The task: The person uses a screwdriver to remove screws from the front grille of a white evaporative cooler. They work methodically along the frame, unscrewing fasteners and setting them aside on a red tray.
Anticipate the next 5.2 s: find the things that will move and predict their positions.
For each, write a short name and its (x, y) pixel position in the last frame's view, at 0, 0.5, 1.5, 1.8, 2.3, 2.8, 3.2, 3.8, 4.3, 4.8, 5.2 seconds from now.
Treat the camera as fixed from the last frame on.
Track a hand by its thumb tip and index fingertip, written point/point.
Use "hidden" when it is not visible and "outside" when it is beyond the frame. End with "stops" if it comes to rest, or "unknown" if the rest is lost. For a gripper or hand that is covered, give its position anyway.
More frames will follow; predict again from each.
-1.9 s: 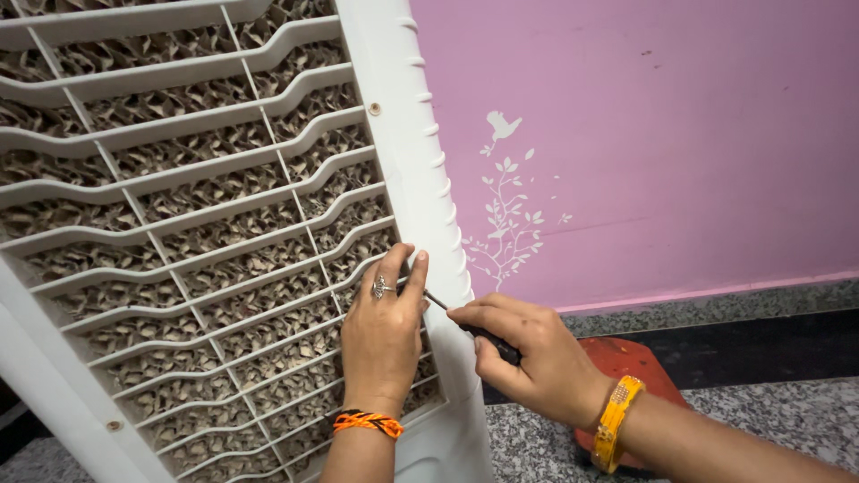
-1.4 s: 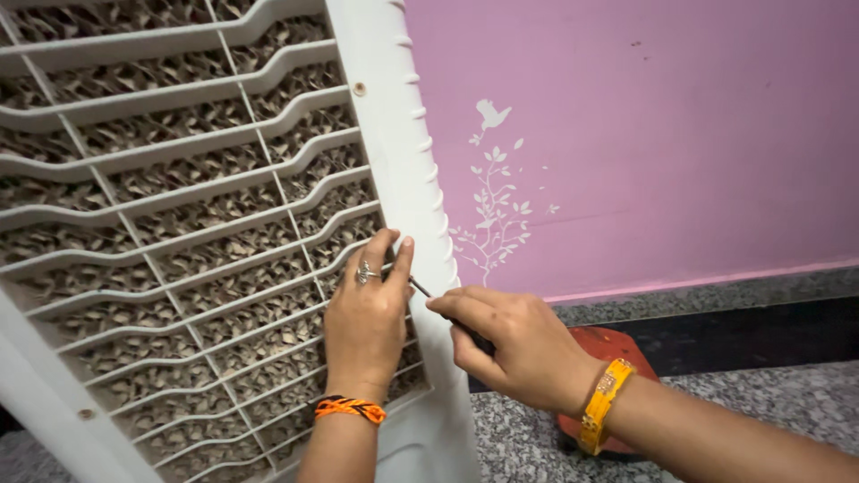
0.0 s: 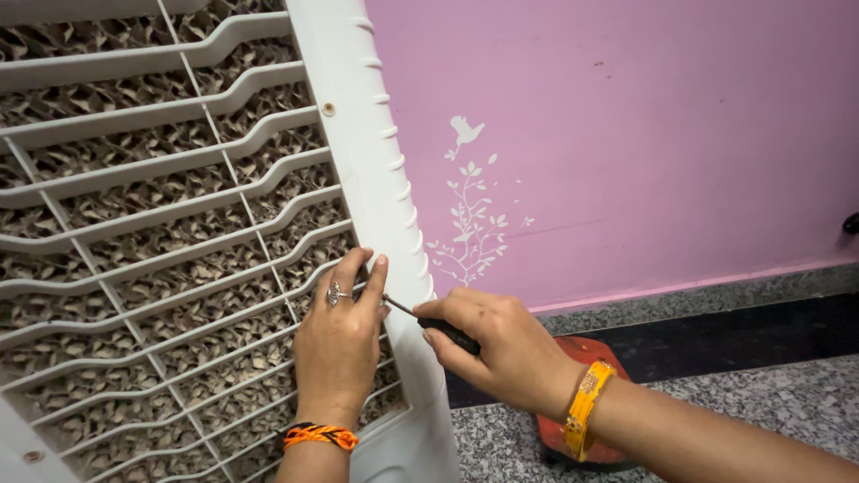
left hand: (382, 310)/(382, 261) (384, 309)/(380, 263) (380, 305)/(381, 258) (383, 309)/(383, 261) (386, 305)/(381, 300) (386, 304)/(379, 300) (385, 306)/(373, 280) (382, 302)/(379, 300) (385, 302)/(378, 300) (387, 305)/(375, 272) (388, 306)/(376, 269)
right hand: (428, 338)/(421, 313) (437, 341)/(428, 324) (418, 310)/(423, 314) (437, 344)/(424, 326) (417, 299)/(412, 300) (439, 328)/(447, 320) (445, 342)/(431, 324) (432, 344)/(423, 326) (422, 312)/(421, 312) (442, 325)/(448, 315) (438, 322)/(445, 316)

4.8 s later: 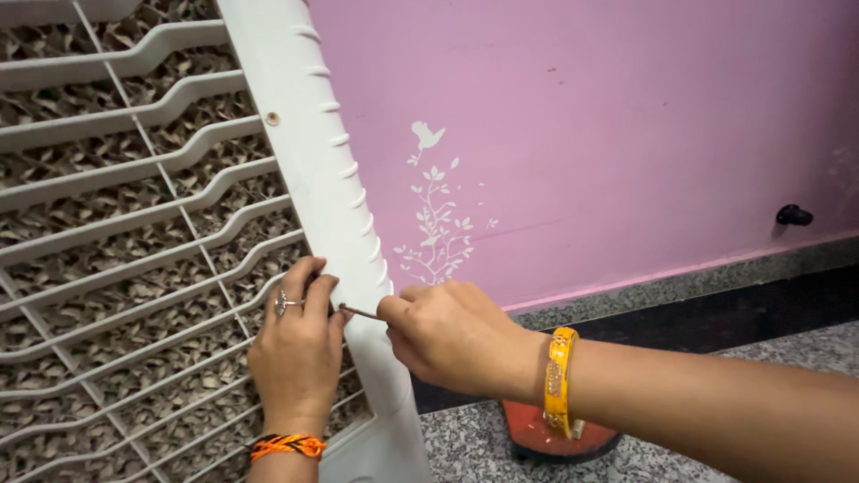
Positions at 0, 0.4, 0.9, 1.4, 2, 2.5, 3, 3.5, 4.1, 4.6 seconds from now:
black-handled screwdriver: (387, 319) (382, 320) (378, 324) (374, 329) (375, 319) (388, 320) (387, 328) (531, 303) (568, 384) (560, 390)
left hand: (344, 315)/(330, 282) (345, 316)/(330, 279) (344, 316)/(331, 281) (341, 319)/(332, 282) (342, 310)/(335, 309) (344, 317)/(333, 292) (345, 319)/(334, 296) (490, 325)/(497, 307) (544, 398)/(547, 392) (542, 408)/(543, 398)
right hand: (396, 333)/(402, 323) (393, 330)/(400, 323) (395, 344)/(390, 330) (396, 358)/(388, 335) (403, 352)/(386, 326) (382, 332)/(382, 311) (386, 310)/(375, 314) (533, 306)/(523, 308) (569, 397)/(562, 388) (559, 398)/(558, 395)

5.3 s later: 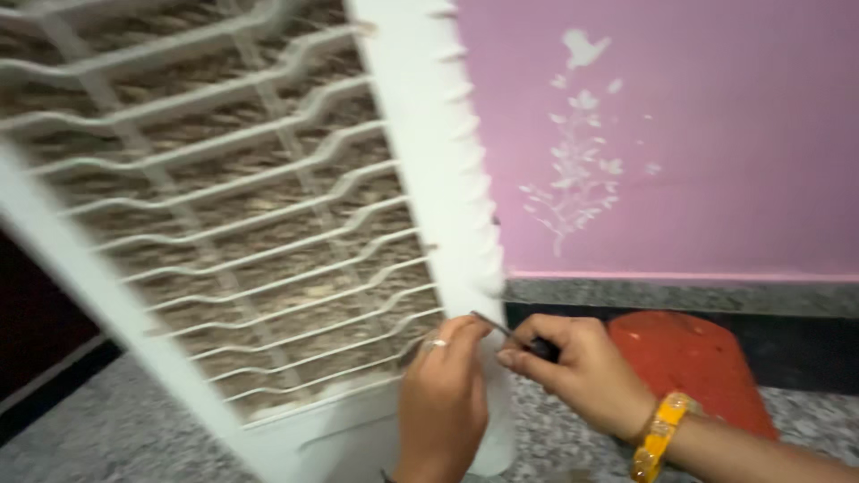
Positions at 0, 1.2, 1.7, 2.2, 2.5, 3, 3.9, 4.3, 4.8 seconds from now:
black-handled screwdriver: (523, 342) (156, 337) (149, 335) (148, 329) (141, 331) (221, 365) (234, 378) (228, 381) (194, 359)
left hand: (469, 360)/(481, 328) (184, 345)/(135, 302) (188, 340)/(147, 305) (188, 339)/(147, 305) (187, 339)/(147, 307) (198, 377)/(150, 321) (220, 403)/(178, 350) (226, 395)/(179, 357) (204, 370)/(147, 325)
right hand: (499, 358)/(508, 357) (136, 348)/(160, 337) (132, 347)/(156, 337) (134, 340)/(156, 332) (137, 341)/(155, 332) (210, 377)/(211, 374) (247, 372)/(252, 364) (241, 376)/(244, 368) (186, 371)/(191, 355)

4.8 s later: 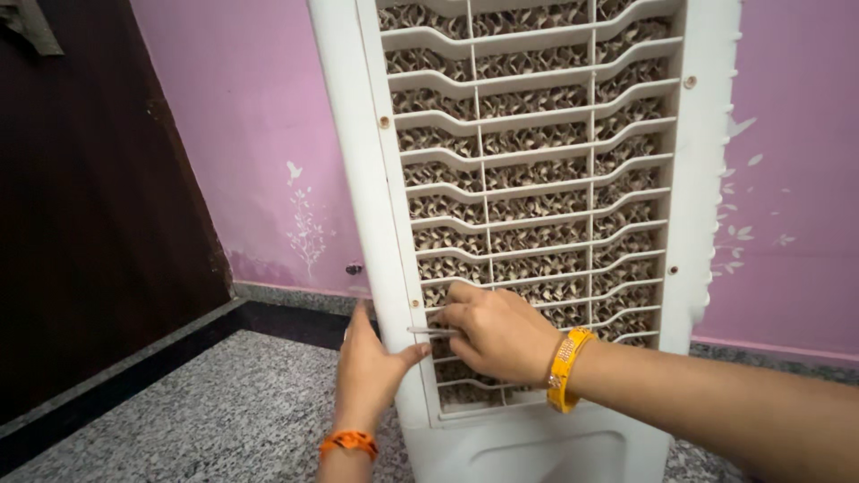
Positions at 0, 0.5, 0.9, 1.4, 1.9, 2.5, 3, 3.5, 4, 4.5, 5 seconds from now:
black-handled screwdriver: (458, 331) (462, 366) (455, 370) (455, 366) (451, 370) (453, 364) (452, 364) (447, 366) (449, 321) stops
left hand: (426, 351)/(375, 303) (426, 387)/(388, 330) (439, 405)/(393, 331) (440, 384)/(399, 342) (438, 385)/(394, 344) (446, 400)/(395, 346) (435, 382)/(396, 348) (431, 373)/(398, 352) (432, 367)/(396, 350) (424, 326)/(389, 297) (425, 312)/(383, 294)
right hand: (454, 340)/(451, 328) (471, 358)/(477, 354) (471, 366)/(473, 358) (469, 359)/(471, 351) (465, 361)/(469, 354) (466, 360)/(469, 352) (466, 358)/(466, 351) (461, 362)/(462, 356) (455, 319)/(462, 317) (449, 317)/(454, 313) (448, 312)/(450, 309)

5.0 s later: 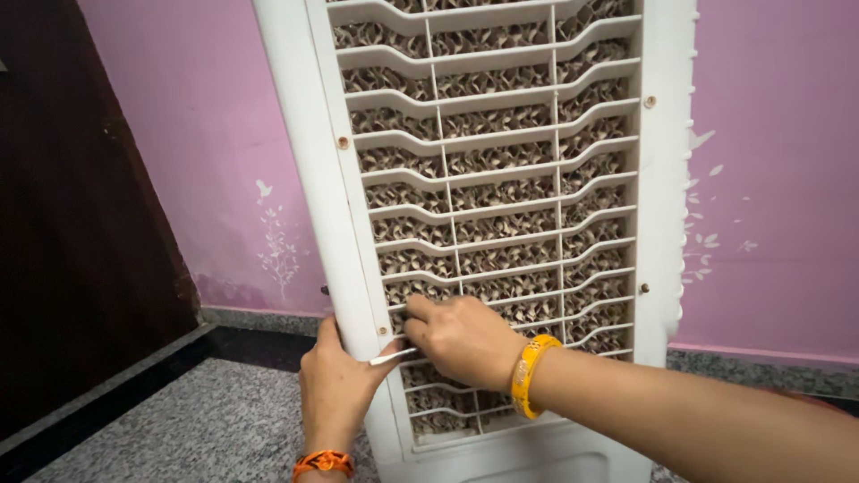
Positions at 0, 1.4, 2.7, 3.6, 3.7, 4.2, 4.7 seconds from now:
black-handled screwdriver: (419, 347) (401, 324) (401, 311) (377, 334) (370, 331) (406, 315) (411, 326)
left hand: (398, 341)/(354, 323) (393, 348)/(347, 327) (392, 345)/(348, 326) (382, 349)/(344, 327) (376, 349)/(342, 327) (395, 349)/(348, 330) (396, 346)/(351, 324)
right hand: (423, 341)/(425, 337) (384, 340)/(386, 334) (379, 336)/(393, 334) (389, 338)/(389, 329) (386, 335)/(385, 325) (395, 337)/(412, 327) (398, 342)/(406, 328)

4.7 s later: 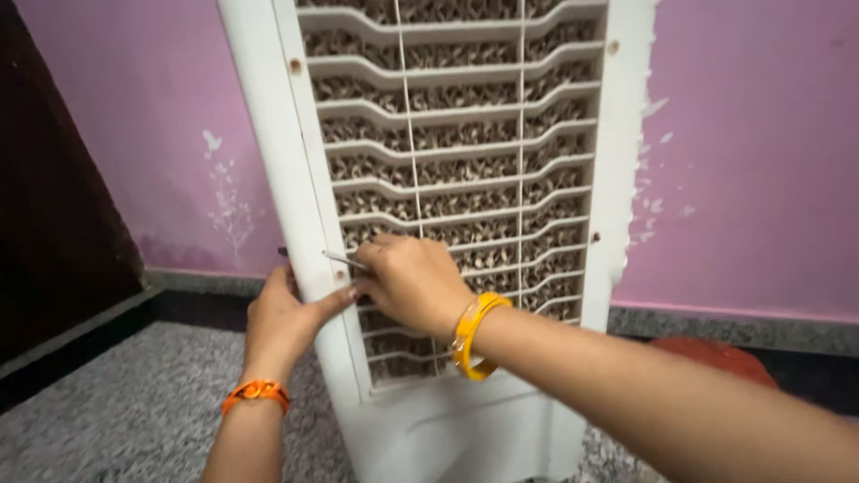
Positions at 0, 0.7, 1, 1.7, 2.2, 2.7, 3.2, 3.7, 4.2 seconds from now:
black-handled screwdriver: (368, 268) outside outside outside (448, 264) (431, 208) (383, 204) (334, 204) (617, 217)
left hand: (352, 292)/(305, 272) outside outside outside (407, 321)/(411, 298) (388, 320)/(372, 274) (366, 229)/(356, 220) (314, 219)/(294, 213) (554, 257)/(567, 244)
right hand: (354, 284)/(363, 271) outside outside outside (460, 296)/(459, 284) (429, 257)/(423, 243) (368, 228)/(368, 217) (329, 225)/(335, 217) (603, 242)/(600, 233)

